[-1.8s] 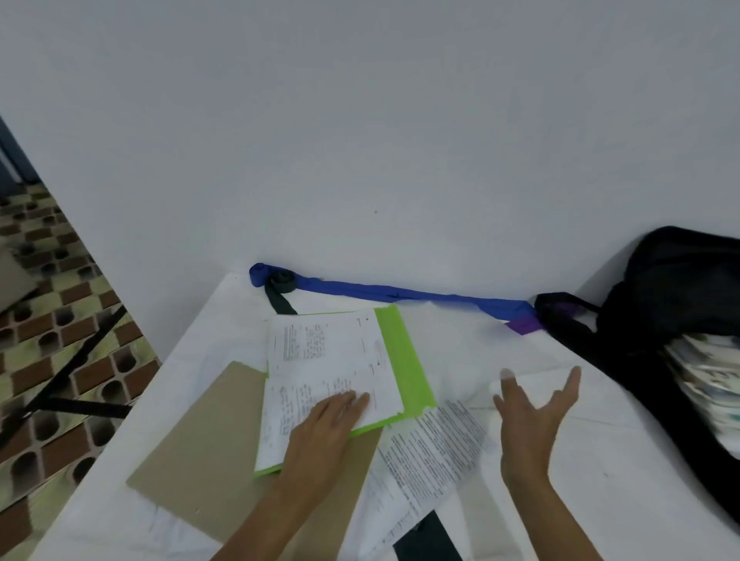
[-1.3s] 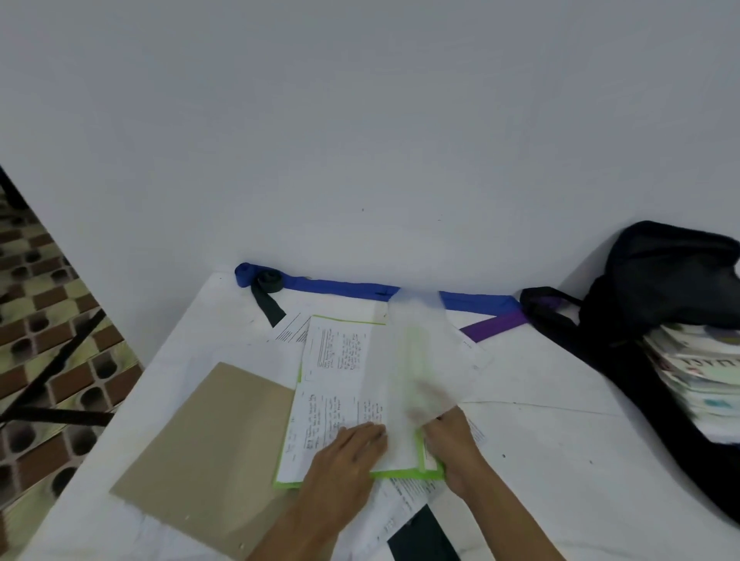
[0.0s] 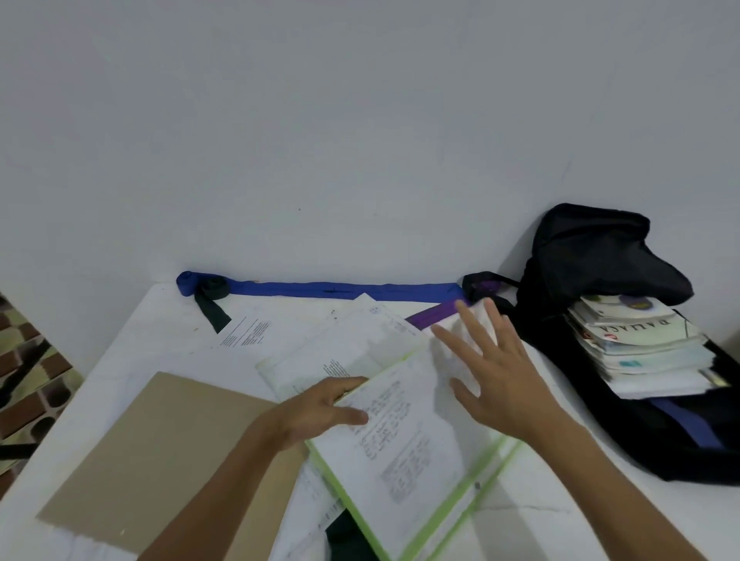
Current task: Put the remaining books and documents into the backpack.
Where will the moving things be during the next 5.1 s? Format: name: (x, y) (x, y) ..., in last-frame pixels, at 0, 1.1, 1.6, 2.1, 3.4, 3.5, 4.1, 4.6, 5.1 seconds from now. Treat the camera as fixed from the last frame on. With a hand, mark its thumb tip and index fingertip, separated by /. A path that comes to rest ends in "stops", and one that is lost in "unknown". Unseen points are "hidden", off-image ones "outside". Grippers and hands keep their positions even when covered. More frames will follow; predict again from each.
green plastic folder with clear cover: (422, 440) (494, 383) (531, 431) stops
brown cardboard folder: (168, 468) (168, 468) (168, 468) (182, 471) (336, 472) (333, 474) (338, 458) (341, 452) (349, 445)
bunch of white printed papers: (312, 364) (312, 364) (312, 364) (312, 364) (312, 364) (312, 364) (192, 464) (178, 463) (204, 420)
left hand: (373, 417)/(389, 392) (417, 361)/(406, 348) (469, 423)/(475, 402) (313, 411)/(333, 391) (285, 421)/(284, 389) (285, 422)/(282, 389) (289, 391)/(290, 377) (239, 405)/(250, 384) (260, 340)/(267, 335)
right hand: (455, 378)/(439, 329) (558, 373)/(551, 370) (581, 437)/(593, 423) (458, 414)/(460, 394) (402, 428)/(433, 410) (384, 441)/(423, 408) (373, 438)/(382, 413) (381, 433)/(386, 414) (386, 415)/(389, 390)

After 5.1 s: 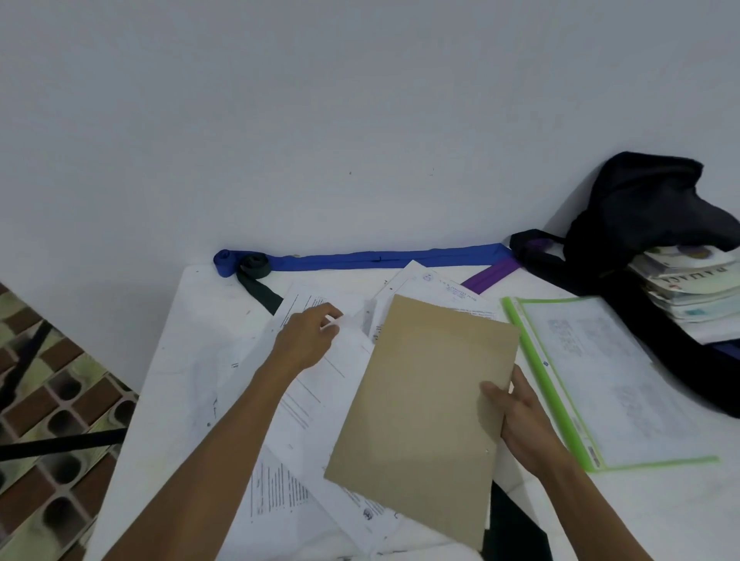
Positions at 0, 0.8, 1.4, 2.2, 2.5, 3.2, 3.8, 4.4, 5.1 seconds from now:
brown cardboard folder: (428, 414) (433, 420) (428, 423) (425, 429) (419, 420) (446, 371) (423, 363) (402, 404) (310, 450)
bunch of white printed papers: (318, 411) (320, 403) (325, 394) (323, 420) (332, 418) (362, 414) (358, 423) (369, 453) (303, 451)
left hand: (335, 320)/(338, 313) (353, 334)/(347, 328) (331, 352)/(326, 337) (345, 354)/(347, 339) (359, 335)/(359, 336) (369, 352)/(347, 328) (378, 341)/(370, 327) (353, 393)/(356, 383) (273, 444)/(241, 440)
right hand: (484, 384)/(481, 359) (483, 393)/(472, 362) (477, 390)/(467, 362) (467, 384)/(460, 372) (465, 382)/(457, 376) (487, 361)/(494, 348) (466, 354)/(472, 367) (464, 398)/(456, 385) (365, 428)/(375, 397)

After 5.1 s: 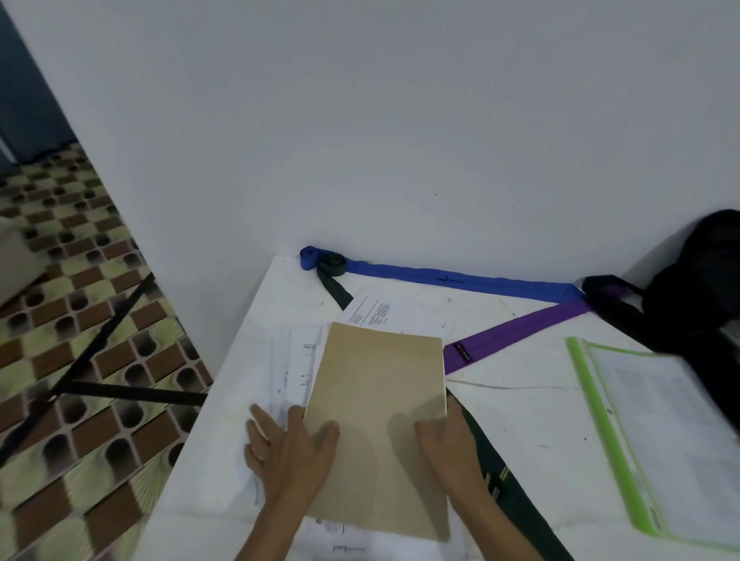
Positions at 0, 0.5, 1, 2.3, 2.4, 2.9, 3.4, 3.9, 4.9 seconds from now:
brown cardboard folder: (379, 422) (362, 421) (344, 420) (354, 421) (357, 418) (397, 348) (398, 380) (397, 377) (387, 379)
bunch of white printed papers: (364, 428) (354, 421) (335, 420) (349, 416) (350, 415) (410, 273) (395, 299) (409, 298) (394, 324)
left hand: (333, 420)/(304, 411) (314, 410)/(291, 401) (304, 402)/(300, 405) (309, 425)/(321, 416) (309, 420)/(320, 411) (320, 355)/(313, 322) (350, 359)/(333, 315) (361, 370)/(350, 335) (342, 350)/(326, 313)
right hand: (418, 426)/(429, 401) (405, 429)/(421, 394) (403, 428)/(416, 404) (396, 404)/(397, 401) (398, 409)/(398, 390) (445, 366)/(462, 338) (452, 376)/(472, 342) (435, 390)/(458, 353) (433, 389)/(454, 347)

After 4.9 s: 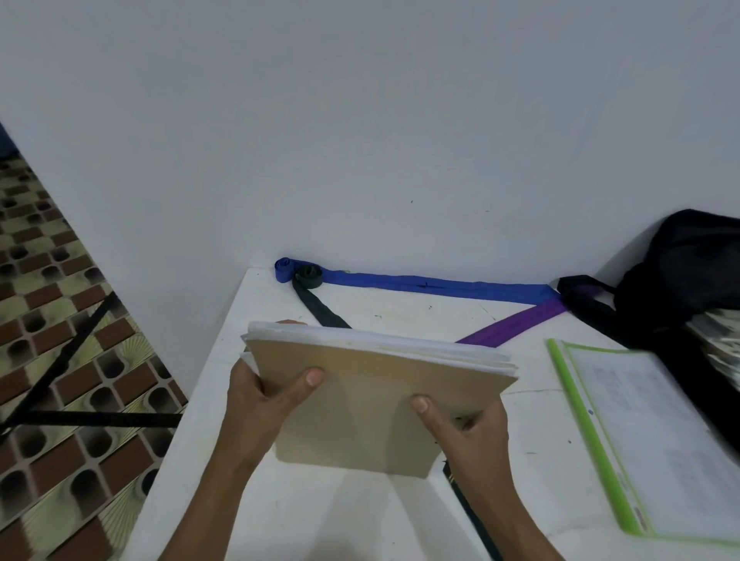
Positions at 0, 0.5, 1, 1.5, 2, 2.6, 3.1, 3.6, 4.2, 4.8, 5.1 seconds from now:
green plastic folder with clear cover: (650, 440) (650, 440) (650, 440) (650, 440) (650, 440) (650, 440) (551, 406) (560, 446) (500, 442) (577, 461) (568, 466)
brown cardboard folder: (370, 405) (371, 387) (370, 388) (367, 387) (437, 398) (668, 468) outside outside (687, 456) (661, 472) (668, 473)
bunch of white printed papers: (376, 345) (383, 314) (380, 312) (380, 313) (440, 398) (671, 469) outside outside (685, 459) hidden hidden
left hand: (321, 378)/(302, 336) (332, 392)/(314, 363) (333, 418)/(316, 381) (332, 422)/(319, 390) (386, 426)/(380, 381) (625, 476)/(599, 439) outside/(665, 478) (676, 518)/(666, 489) (536, 447)/(519, 423) (610, 431)/(624, 429) (590, 445)/(584, 418)
right hand: (420, 414)/(438, 364) (403, 414)/(411, 394) (401, 429)/(407, 399) (405, 435)/(405, 418) (474, 420)/(465, 400) (736, 514)/(714, 475) outside outside outside/(724, 472) (708, 505)/(701, 475) outside/(710, 491)

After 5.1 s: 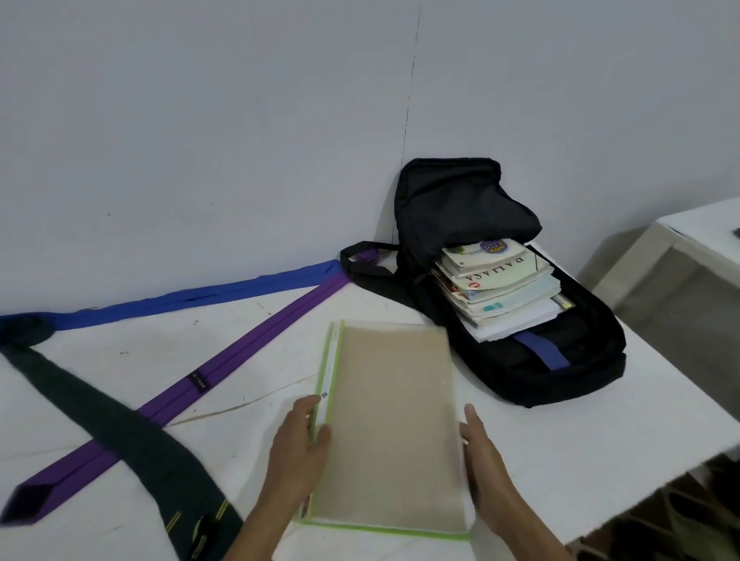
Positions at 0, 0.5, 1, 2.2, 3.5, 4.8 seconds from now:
green plastic folder with clear cover: (387, 428) (385, 426) (377, 360) (422, 422) (659, 400) (540, 299)
brown cardboard folder: (393, 428) (394, 425) (384, 368) (422, 427) (652, 404) (518, 304)
stack of books: (497, 285) (497, 285) (497, 285) (497, 285) (497, 285) (529, 244)
left hand: (326, 427)/(323, 400) (348, 420)/(342, 387) (331, 393)/(323, 373) (343, 408)/(336, 368) (513, 316)/(532, 292) (514, 266)/(520, 267)
right hand: (460, 412)/(429, 431) (438, 440)/(431, 435) (435, 380)/(431, 348) (565, 397)/(506, 394) outside/(691, 425) (533, 306)/(529, 305)

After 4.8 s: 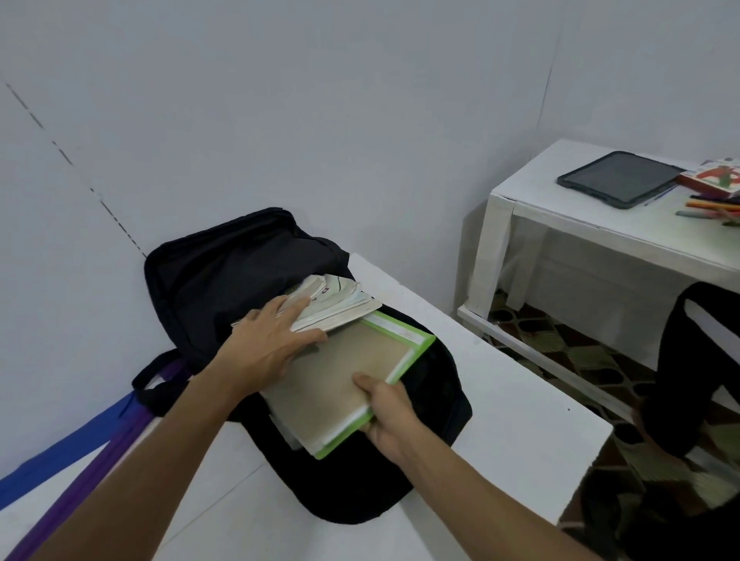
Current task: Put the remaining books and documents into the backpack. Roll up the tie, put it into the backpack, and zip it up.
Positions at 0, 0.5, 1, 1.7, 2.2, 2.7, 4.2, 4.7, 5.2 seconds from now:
green plastic folder with clear cover: (341, 382) (327, 365) (322, 382) (320, 403) (320, 403) hidden hidden hidden hidden
brown cardboard folder: (335, 382) (315, 379) (322, 384) hidden hidden hidden hidden hidden hidden
black backpack: (301, 353) (301, 353) (301, 353) (304, 357) (301, 357) (324, 376) (340, 380) (325, 405) outside
stack of books: (324, 307) (316, 311) (316, 321) (306, 353) (306, 353) hidden hidden hidden hidden
left hand: (306, 347)/(318, 341) (288, 357)/(319, 347) (290, 368)/(333, 352) (197, 315)/(163, 294) (186, 321)/(180, 307) (261, 450)/(271, 422) (220, 251)/(218, 283) outside/(37, 289) outside
right hand: (349, 381)/(354, 373) (314, 358)/(317, 353) (332, 385)/(333, 381) (377, 344)/(370, 358) (322, 251)/(329, 252) (402, 306)/(402, 319) (423, 373)/(429, 344) unknown

